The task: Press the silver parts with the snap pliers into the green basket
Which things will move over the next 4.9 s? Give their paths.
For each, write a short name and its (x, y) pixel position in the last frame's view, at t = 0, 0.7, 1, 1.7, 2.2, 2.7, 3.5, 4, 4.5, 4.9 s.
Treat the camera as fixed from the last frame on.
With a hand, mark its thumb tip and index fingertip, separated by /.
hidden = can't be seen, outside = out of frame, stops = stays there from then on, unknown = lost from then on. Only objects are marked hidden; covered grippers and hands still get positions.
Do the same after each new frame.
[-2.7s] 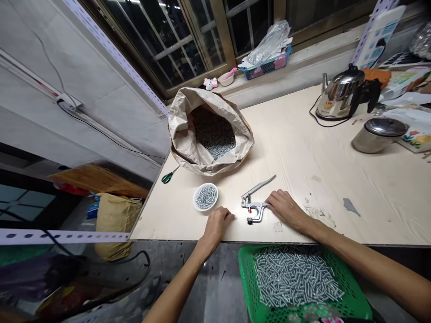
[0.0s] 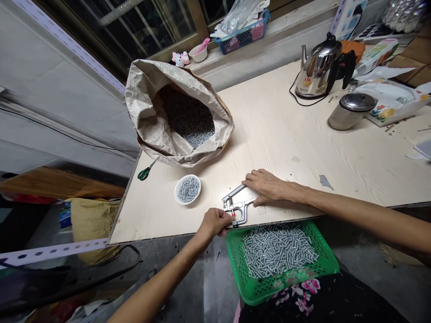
silver snap pliers: (238, 201) (250, 194) (246, 196) (235, 199) (236, 198) (234, 198) (232, 200) (234, 199) (235, 204) (236, 205)
small silver metal part: hidden hidden hidden hidden hidden hidden (220, 207) (226, 210) (230, 219) (230, 219)
left hand: (235, 215)/(229, 224) (250, 198)/(248, 196) (246, 195)/(242, 183) (227, 210)/(227, 215) (238, 222)/(240, 225) (186, 183)/(188, 186) (221, 207)/(219, 210) (230, 209)/(227, 214) (234, 218)/(226, 225) (233, 218)/(227, 224)
right hand: (254, 205)/(247, 188) (254, 194)/(257, 193) (255, 198)/(249, 188) (250, 197)/(249, 198) (250, 198)/(250, 201) (249, 196)/(249, 200) (250, 196)/(246, 199) (249, 195)/(248, 199) (249, 198)/(252, 203) (250, 202)/(252, 204)

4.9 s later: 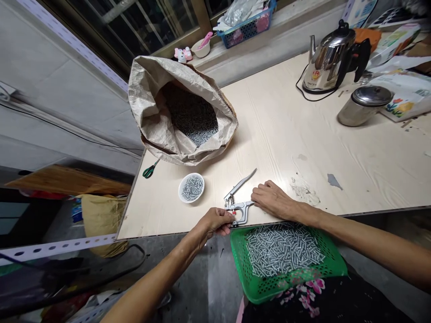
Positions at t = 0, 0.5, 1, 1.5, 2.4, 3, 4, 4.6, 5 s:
silver snap pliers: (240, 204) (242, 203) (243, 203) (242, 202) (249, 194) (242, 199) (242, 198) (242, 199) (243, 202)
green plastic basket of silver parts: (286, 256) (286, 256) (286, 256) (286, 256) (286, 256) (286, 256) (281, 256) (288, 259) (296, 257)
left hand: (237, 217)/(231, 222) (240, 217)/(233, 222) (240, 217)/(235, 222) (239, 211)/(235, 213) (251, 194)/(247, 183) (235, 209)/(231, 217) (242, 255)/(234, 239) (250, 256)/(245, 239) (193, 219)/(195, 212)
right hand: (254, 200)/(257, 203) (244, 177)/(247, 179) (261, 207)/(249, 181) (260, 205)/(255, 188) (260, 197)/(253, 187) (255, 199)/(254, 198) (254, 197)/(254, 196) (258, 201)/(257, 200) (257, 201)/(255, 202)

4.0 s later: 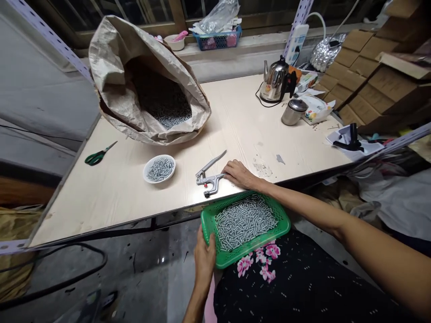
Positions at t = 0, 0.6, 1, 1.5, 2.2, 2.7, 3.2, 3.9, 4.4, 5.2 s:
silver snap pliers: (211, 178) (212, 178) (213, 181) (212, 181) (211, 181) (211, 183) (211, 182) (210, 182) (220, 177) (211, 180)
green plastic basket of silver parts: (245, 224) (250, 224) (256, 220) stops
left hand: (210, 233)/(202, 223) (218, 232)/(213, 220) (161, 193)/(163, 189) (159, 175)/(163, 176) (200, 187)/(200, 190) (207, 192)/(204, 199) (209, 193)/(202, 200) (210, 192)/(201, 200) (224, 182)/(221, 168) (203, 185)/(197, 194)
right hand: (223, 176)/(223, 176) (226, 177)/(225, 178) (225, 179)/(224, 181) (225, 179)/(223, 181) (226, 178)/(220, 180) (224, 178)/(224, 183) (224, 180)/(225, 182) (224, 184)/(217, 168) (227, 183)/(223, 170) (223, 179)/(222, 177)

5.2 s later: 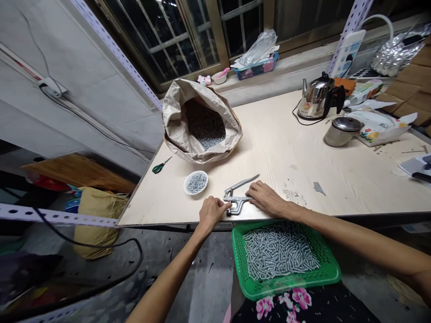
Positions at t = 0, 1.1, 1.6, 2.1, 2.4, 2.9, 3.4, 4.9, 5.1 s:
left hand: (229, 202)/(223, 210) (196, 184)/(196, 187) (192, 183)/(194, 185) (228, 205)/(227, 209) (230, 209)/(228, 213) (232, 211)/(226, 215) (234, 210)/(227, 214) (228, 195)/(223, 201) (231, 207)/(225, 214)
right hand: (250, 200)/(248, 197) (246, 198)/(245, 201) (246, 197)/(246, 201) (247, 194)/(246, 197) (246, 195)/(248, 199) (246, 199)/(248, 201) (248, 207)/(240, 182) (253, 202)/(249, 195) (250, 196)/(251, 198)

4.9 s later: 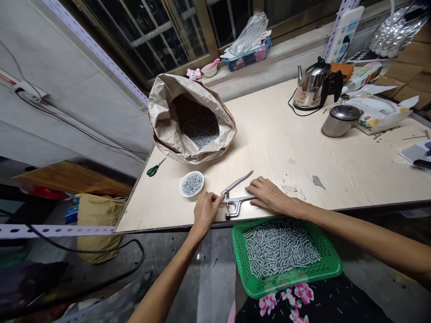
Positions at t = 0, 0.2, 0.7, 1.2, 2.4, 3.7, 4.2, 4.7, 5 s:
silver snap pliers: (236, 198) (235, 198) (234, 195) (235, 190) (236, 189) hidden hidden (233, 192) (233, 190)
left hand: (226, 196)/(221, 202) (230, 207)/(224, 215) (217, 209)/(217, 210) (196, 189)/(197, 190) (216, 201)/(218, 204) unknown
right hand: (251, 201)/(248, 194) (249, 195)/(249, 197) (247, 192)/(249, 194) (249, 189)/(249, 192) (249, 188)/(249, 191) unknown

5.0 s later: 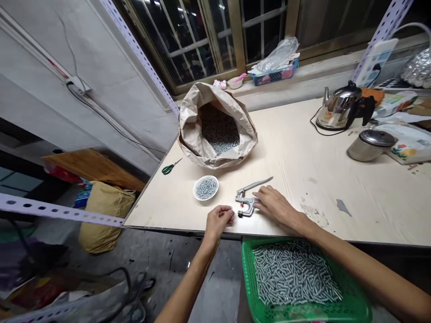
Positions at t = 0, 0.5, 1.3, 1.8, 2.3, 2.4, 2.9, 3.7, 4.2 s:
silver snap pliers: (249, 199) (250, 200) (250, 202) (250, 206) (250, 207) (250, 207) (252, 206) (259, 203) (249, 206)
small silver metal part: (232, 210) (240, 205) (240, 213) (241, 218) (241, 220) (241, 220) hidden hidden hidden
left hand: (236, 209)/(231, 209) (243, 204)/(239, 208) (244, 213)/(240, 213) (247, 219)/(241, 218) (246, 219)/(240, 220) (246, 219)/(240, 221) (250, 224)/(244, 198) (261, 206)/(257, 204) (240, 214)/(235, 220)
right hand: (254, 202)/(253, 200) (263, 201)/(263, 204) (262, 203)/(263, 207) (261, 208)/(263, 209) (265, 214)/(257, 189) (264, 213)/(259, 192) (263, 209)/(261, 197) (263, 203)/(266, 202) (263, 210)/(259, 191)

